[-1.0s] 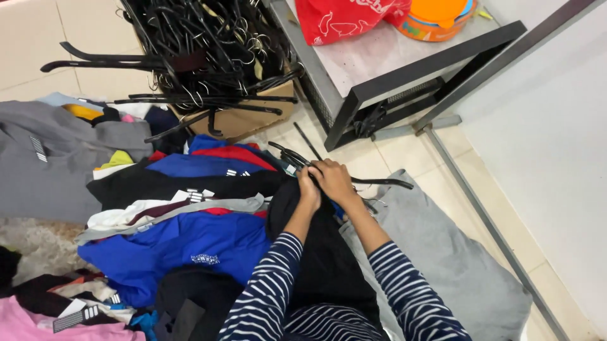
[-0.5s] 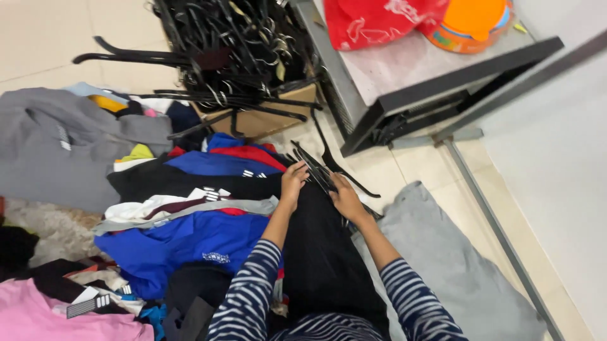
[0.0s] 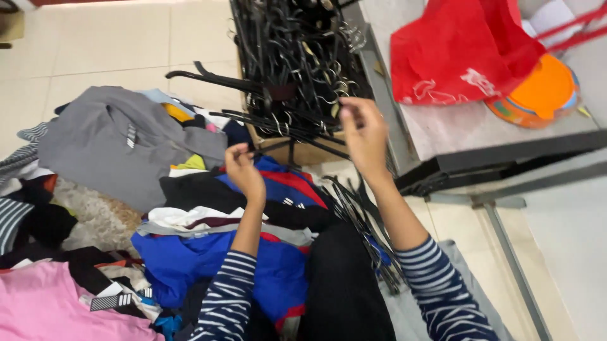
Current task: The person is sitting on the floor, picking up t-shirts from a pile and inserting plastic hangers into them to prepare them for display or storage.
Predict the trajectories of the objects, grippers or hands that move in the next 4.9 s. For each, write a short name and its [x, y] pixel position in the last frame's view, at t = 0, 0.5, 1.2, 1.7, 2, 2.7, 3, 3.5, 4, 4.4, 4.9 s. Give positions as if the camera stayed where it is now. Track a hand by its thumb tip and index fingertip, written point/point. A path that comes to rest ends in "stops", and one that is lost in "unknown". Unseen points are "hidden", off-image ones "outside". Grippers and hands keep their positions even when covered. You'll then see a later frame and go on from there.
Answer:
large tangled bunch of black hangers: [277, 93] [264, 90] [259, 85] [281, 76] [301, 123] [403, 214] [401, 227] [382, 214] [391, 252] [379, 232] [395, 217]
left hand: [244, 154]/[246, 147] [272, 99]/[250, 94] [240, 66]/[241, 74] [276, 37]/[267, 43] [311, 68]/[300, 64] [462, 231]/[453, 195] [483, 263]/[501, 234] [413, 237]/[407, 209] [363, 309]/[362, 304] [354, 255]/[337, 248] [415, 242]/[400, 228]
right hand: [344, 110]/[340, 100] [275, 114]/[274, 85] [287, 109]/[283, 83] [297, 109]/[297, 78] [322, 132]/[321, 109] [390, 205]/[412, 186] [405, 223]/[416, 208] [394, 240]/[405, 233] [416, 281]/[398, 279] [368, 280]/[399, 259] [458, 243]/[447, 231]

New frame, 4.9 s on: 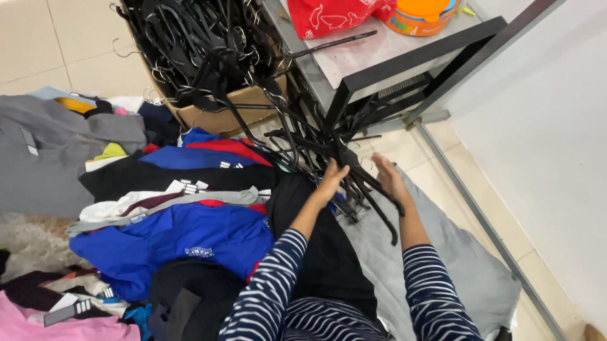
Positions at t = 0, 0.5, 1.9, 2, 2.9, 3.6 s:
single black plastic hanger: hidden hidden [264, 119] [272, 127] [287, 205] [186, 192]
left hand: [346, 166]/[335, 160] [252, 145]/[239, 144] [288, 153]/[277, 140] [288, 161]/[277, 146] [281, 190]/[290, 184] [123, 230]/[125, 225]
right hand: [383, 156]/[375, 150] [334, 221]/[341, 181] [290, 129]/[267, 101] [295, 130]/[277, 114] [305, 217]/[292, 194] [197, 199]/[198, 201]

